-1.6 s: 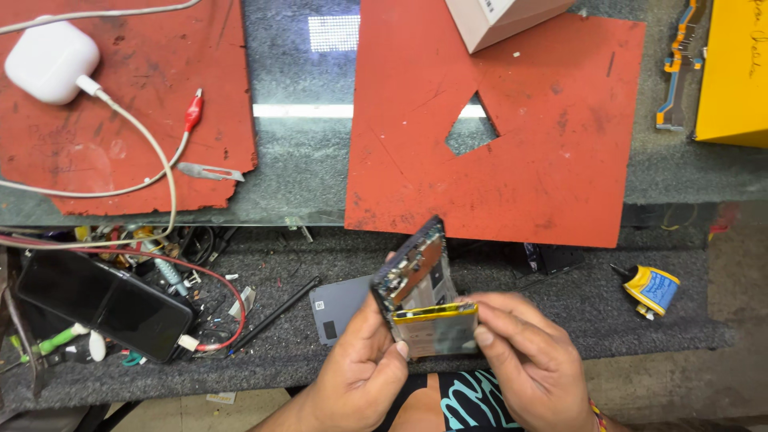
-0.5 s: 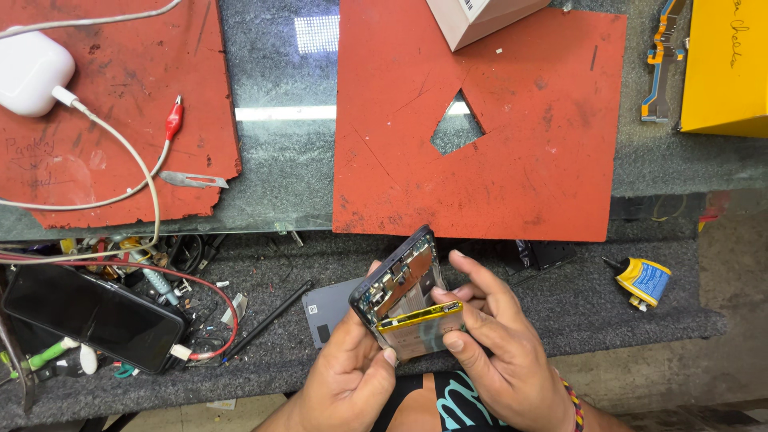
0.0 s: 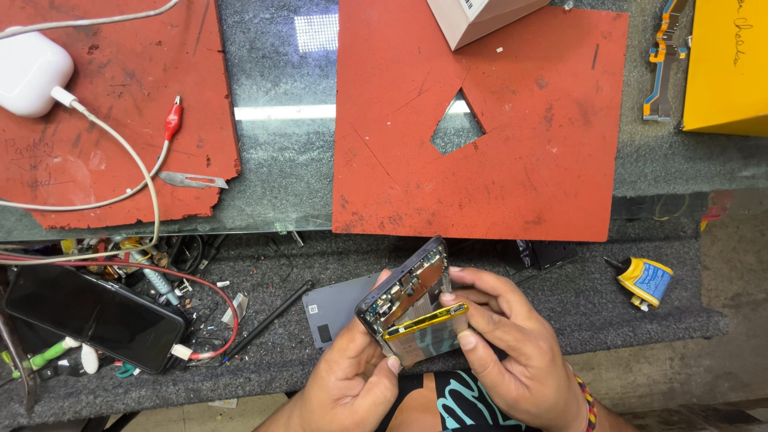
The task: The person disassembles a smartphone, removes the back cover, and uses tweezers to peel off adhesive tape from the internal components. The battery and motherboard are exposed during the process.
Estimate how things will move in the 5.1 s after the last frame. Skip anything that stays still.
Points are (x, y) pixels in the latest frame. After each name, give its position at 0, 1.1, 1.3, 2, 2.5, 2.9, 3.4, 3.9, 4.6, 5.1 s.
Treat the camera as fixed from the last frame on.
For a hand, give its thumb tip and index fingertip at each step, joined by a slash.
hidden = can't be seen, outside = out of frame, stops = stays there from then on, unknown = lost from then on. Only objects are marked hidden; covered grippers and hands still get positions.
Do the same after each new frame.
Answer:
opened smartphone body: (406, 302) (418, 314) (415, 318) (412, 317) (402, 311) (400, 314) (398, 314) (408, 324) (433, 337) (430, 327)
silver phone battery with yellow edges: (427, 335) (432, 346) (425, 349) (418, 346) (412, 332) (409, 333) (406, 334) (414, 338) (433, 351) (430, 344)
left hand: (394, 368)/(394, 284) (399, 372)/(395, 281) (424, 364)/(389, 268) (419, 348)/(397, 272) (409, 339)/(395, 279) (411, 340)/(392, 275) (409, 339)/(404, 299) (417, 344)/(416, 310) (433, 356)/(427, 318) (424, 347)/(429, 315)
right hand: (464, 335)/(445, 303) (470, 324)/(471, 306) (477, 329)/(474, 325) (469, 335)/(467, 321) (448, 338)/(455, 306) (448, 331)/(452, 320) (446, 333)/(454, 319) (441, 335)/(441, 302) (463, 335)/(459, 314) (463, 323)/(454, 307)

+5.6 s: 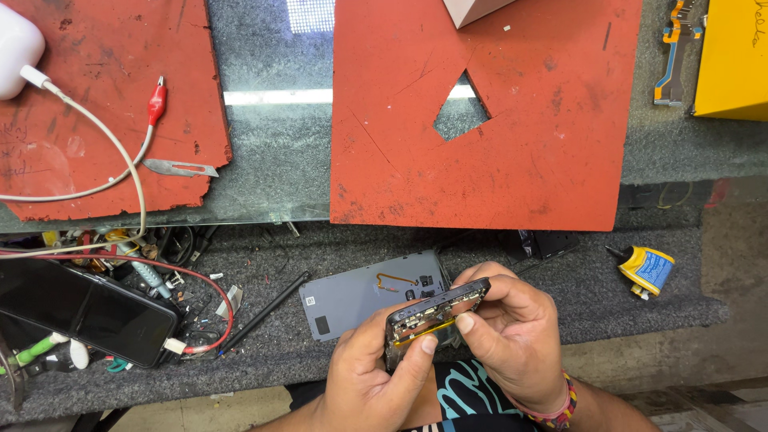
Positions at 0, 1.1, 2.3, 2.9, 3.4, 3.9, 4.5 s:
opened smartphone body: (432, 324) (399, 299) (404, 340) (404, 347) stops
silver phone battery with yellow edges: (432, 341) (406, 317) hidden hidden hidden hidden hidden
left hand: (428, 343)/(426, 308) (388, 310)/(401, 288) (394, 336)/(381, 301) (400, 344)/(384, 309) stops
right hand: (462, 318)/(460, 304) (440, 309)/(438, 265) (448, 364)/(435, 358) (447, 375)/(438, 371) stops

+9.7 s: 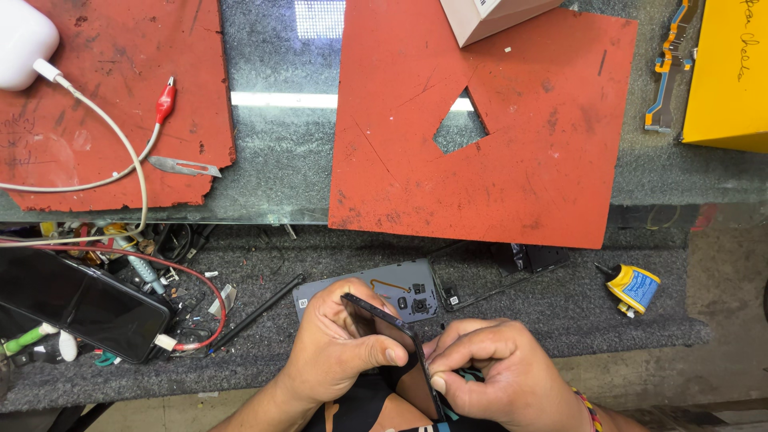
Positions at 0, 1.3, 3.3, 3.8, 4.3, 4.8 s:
opened smartphone body: (400, 355) (396, 344) (409, 178) stops
silver phone battery with yellow edges: hidden (409, 371) (391, 186) stops
left hand: (396, 350)/(383, 317) (354, 332)/(395, 225) (361, 272)/(339, 221) (365, 273)/(357, 223) (363, 275)/(343, 223) (362, 270)/(342, 221)
right hand: (440, 384)/(433, 384) (437, 391)/(393, 349) unknown

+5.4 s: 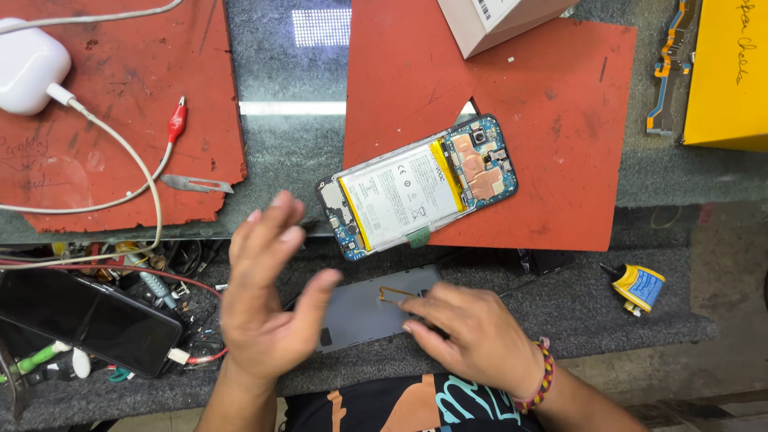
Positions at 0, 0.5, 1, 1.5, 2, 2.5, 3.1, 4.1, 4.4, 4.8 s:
metal tweezers: hidden hidden (356, 275) (483, 328) (598, 256) (585, 269) (568, 264) (550, 268) (535, 265) (541, 270)
left hand: (332, 271)/(298, 229) (291, 246)/(288, 238) (321, 252)/(319, 238) (377, 278)/(348, 223) (368, 271)/(351, 226) (358, 274)/(343, 230) (386, 288)/(373, 246) (446, 274)/(419, 163) (438, 265)/(421, 178) (433, 265)/(440, 191)
right hand: (405, 331)/(404, 308) (340, 262)/(323, 225) (389, 299)/(385, 281) (448, 348)/(454, 333) (549, 253)/(546, 234) (516, 245)/(539, 224) (500, 236)/(520, 220) (486, 248)/(508, 221) (485, 250)/(504, 222) (493, 256)/(508, 233)

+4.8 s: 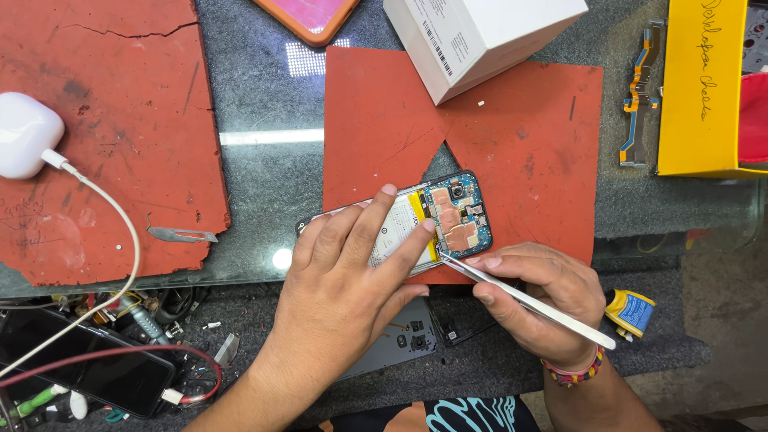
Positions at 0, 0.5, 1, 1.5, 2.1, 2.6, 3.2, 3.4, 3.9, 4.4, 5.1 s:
metal tweezers: (527, 300) (533, 296) (554, 291) (555, 289) stops
left hand: (421, 296)/(424, 225) (397, 289)/(442, 243) (424, 300)/(443, 246) (422, 257)/(459, 226) (423, 253)/(450, 225) (430, 250)/(448, 230) (422, 256)/(451, 218) (424, 249)/(445, 217) (425, 234)/(438, 219) (417, 238)/(444, 209) (421, 242)/(445, 202)
right hand: (480, 286)/(494, 263) (492, 276)/(506, 252) (519, 275)/(525, 246) (517, 269)/(522, 243) (524, 264)/(529, 238) stops

